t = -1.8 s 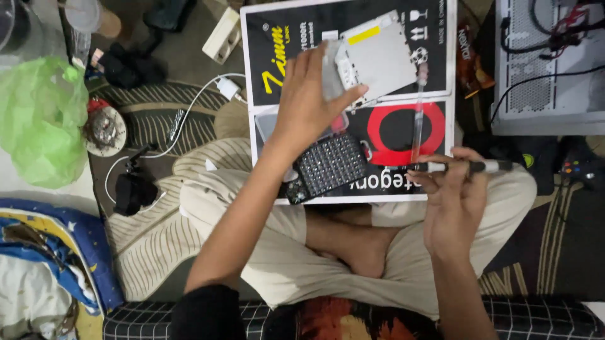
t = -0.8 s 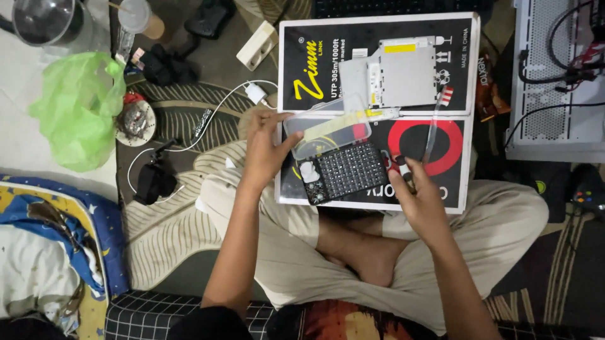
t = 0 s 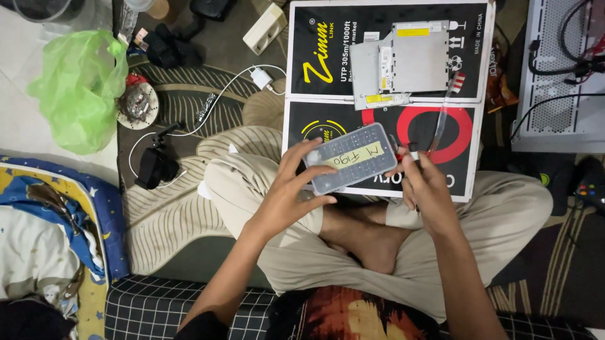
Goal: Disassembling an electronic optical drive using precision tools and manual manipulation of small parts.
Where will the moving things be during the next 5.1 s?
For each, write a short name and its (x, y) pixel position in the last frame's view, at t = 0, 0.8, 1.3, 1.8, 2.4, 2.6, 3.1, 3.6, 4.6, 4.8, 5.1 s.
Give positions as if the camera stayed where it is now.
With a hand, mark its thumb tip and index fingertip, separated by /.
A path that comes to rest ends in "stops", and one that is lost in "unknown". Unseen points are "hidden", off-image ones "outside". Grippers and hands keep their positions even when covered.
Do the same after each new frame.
precision screwdriver with black and silver handle: (416, 168) (370, 143) hidden hidden (506, 170) (489, 183) (481, 174) (457, 168) (431, 151) (460, 137) (452, 133)
slim silver optical drive with long yellow label: (416, 58) (416, 58) (413, 62) (407, 57) (390, 165) (393, 177) (392, 184) (393, 174) (367, 163) (361, 164) (362, 160)
screwdriver bit case with clear labelled lid: (351, 158) (315, 160) (305, 93) (320, 81) stops
small metal screwdriver bit: hidden hidden hidden hidden (472, 210) (463, 226) (447, 215) hidden hidden (429, 166) (411, 165)
left hand: (335, 198)/(337, 170) (330, 198)/(314, 159) (329, 137)/(296, 95) (333, 158)/(325, 148) (356, 178)/(359, 151) (358, 192)/(360, 162) (352, 200)/(357, 167) (364, 202)/(388, 204) (355, 165)/(352, 152) (358, 167)/(338, 152) (352, 169)/(328, 140)
right hand: (410, 155)/(397, 150) (356, 141)/(351, 135) (409, 100)/(447, 30) (410, 105)/(436, 38) (511, 165)/(500, 142) (498, 171)/(496, 140) (484, 171)/(524, 131) (480, 172)/(446, 155) (421, 159)/(417, 141) (460, 140)/(480, 116) (437, 138)/(495, 113)

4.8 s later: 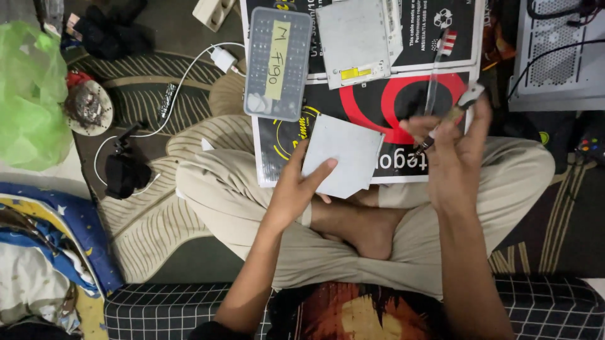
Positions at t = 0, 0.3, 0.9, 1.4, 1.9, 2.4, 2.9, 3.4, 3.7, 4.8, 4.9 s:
precision screwdriver with black and silver handle: (450, 118) (440, 111) (436, 118) (431, 118) (431, 120) (431, 123) (418, 136) (415, 132) (413, 137) (411, 137) (412, 132)
small metal screwdriver bit: (416, 153) (397, 150) (388, 134) (384, 132) (384, 133) (385, 134) (385, 135) stops
left hand: (337, 162)/(315, 141) (331, 163)/(302, 130) (335, 160)/(311, 127) stops
right hand: (450, 123)/(473, 91) (423, 119)/(489, 84) (406, 123)/(481, 103) (405, 123)/(467, 105) (405, 124)/(471, 105) (403, 128)/(466, 109) (389, 138)/(447, 128) (388, 136)/(450, 118) (388, 142)/(449, 129) (396, 140)/(434, 132) (395, 135)/(432, 126)

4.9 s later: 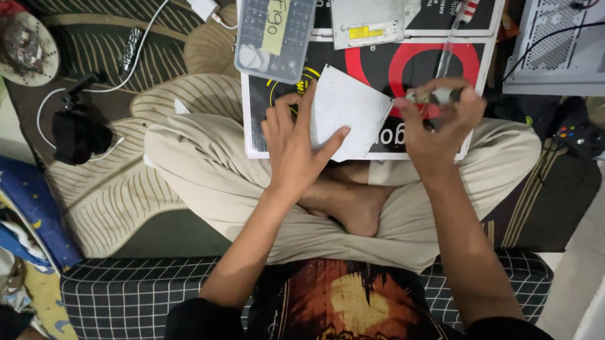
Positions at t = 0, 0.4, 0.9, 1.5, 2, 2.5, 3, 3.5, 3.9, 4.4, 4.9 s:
precision screwdriver with black and silver handle: (432, 95) (423, 86) (427, 82) (429, 82) (436, 81) (445, 76) (483, 76) (503, 79) (495, 79) stops
small metal screwdriver bit: (395, 101) (393, 98) (394, 98) (396, 97) (399, 95) (400, 94) (411, 89) (428, 87) stops
left hand: (348, 130)/(311, 84) (347, 129)/(310, 83) (346, 128)/(311, 84) (349, 128)/(313, 78) (351, 128)/(314, 78) (351, 128)/(316, 77) (399, 118)/(404, 89) (395, 85)/(398, 82) (377, 75)/(395, 74) (393, 17)/(399, 4) outside
right hand: (405, 99)/(468, 89) (410, 100)/(455, 70) (407, 97)/(457, 66) (414, 92)/(474, 54) (415, 94)/(483, 56) (415, 94)/(429, 73) (464, 82)/(557, 61) (476, 77)/(576, 75) (477, 77)/(572, 75) (473, 82)/(564, 69) (477, 83)/(566, 67)

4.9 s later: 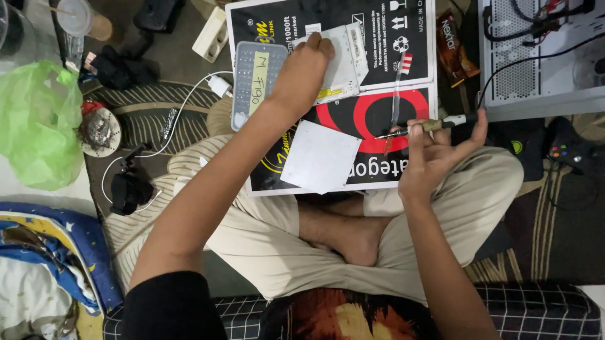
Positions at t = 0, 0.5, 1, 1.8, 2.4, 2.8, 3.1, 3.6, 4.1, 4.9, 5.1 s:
precision screwdriver with black and silver handle: (431, 127) (430, 125) (435, 127) (325, 106) (326, 106) (311, 118) (309, 117) (305, 119) (307, 110) (323, 109) (318, 110)
small metal screwdriver bit: (379, 138) (378, 136) (383, 132) (302, 122) (303, 124) hidden hidden hidden hidden hidden hidden
left hand: (311, 67)/(322, 52) (326, 63)/(324, 54) (311, 165)/(290, 143) (307, 155)/(296, 142) stops
right hand: (419, 129)/(479, 112) (417, 128)/(478, 112) (421, 127)/(487, 123) (316, 114)/(344, 88) (321, 117)/(350, 90) (305, 124)/(314, 101) (305, 126)/(313, 103) (296, 127)/(304, 103) (305, 120)/(308, 95) (317, 119)/(338, 92) (319, 123)/(324, 94)

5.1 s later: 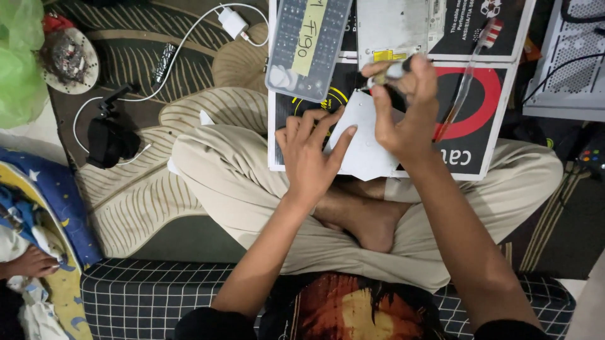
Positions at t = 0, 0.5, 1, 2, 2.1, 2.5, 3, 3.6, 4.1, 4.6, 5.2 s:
precision screwdriver with black and silver handle: (389, 73) (385, 78) (441, 59) (465, 136) (442, 147) (444, 177) (541, 296) (514, 231) (456, 142) (428, 133) (400, 111)
slim silver optical drive with long yellow label: (365, 135) (363, 134) (366, 133) (378, 133) (376, 133) (388, 153) (459, 240) (430, 198) (384, 137) (375, 134) (375, 134)
left hand: (354, 129)/(342, 110) (354, 128)/(342, 108) (355, 126)/(342, 107) (376, 143)/(337, 98) (375, 147)/(345, 104) (374, 159)/(349, 118) (419, 271)/(391, 213) (398, 218)/(367, 158) (375, 144)/(356, 104) (340, 132)/(314, 104) (328, 97)/(311, 25)
right hand: (378, 88)/(417, 53) (379, 87)/(410, 66) (411, 72)/(512, 42) (455, 139)/(495, 83) (440, 149)/(462, 118) (406, 172)/(446, 147) (494, 278)/(559, 260) (471, 225)/(524, 202) (464, 140)/(453, 121) (423, 149)/(426, 133) (372, 133)/(404, 105)

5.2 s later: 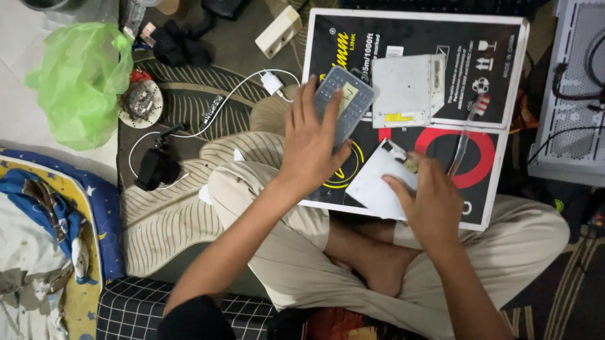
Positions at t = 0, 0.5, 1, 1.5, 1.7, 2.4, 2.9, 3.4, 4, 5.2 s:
precision screwdriver with black and silver handle: (408, 161) (405, 163) (406, 165) (401, 163) (400, 172) (341, 219) (299, 216) (281, 200) (222, 182) (227, 181)
screwdriver bit case with clear labelled lid: (338, 109) (326, 104) (339, 112) (329, 120) (331, 125) (330, 118) stops
left hand: (348, 146)/(338, 92) (340, 111)/(334, 81) (347, 117)/(320, 79) (268, 107)/(268, 87) (264, 122)/(264, 97) (254, 195)/(276, 192) (314, 214)/(319, 212) (292, 202)/(301, 207) (224, 175)/(241, 189) (222, 174)/(245, 187)
right hand: (384, 178)/(412, 156) (389, 172)/(405, 153) (391, 176)/(407, 155) (390, 180)/(412, 162) (400, 188)/(403, 171) (360, 234)/(351, 219) (355, 237)/(356, 227) (367, 225)/(365, 218) (410, 150)/(411, 142) (366, 87)/(367, 83)

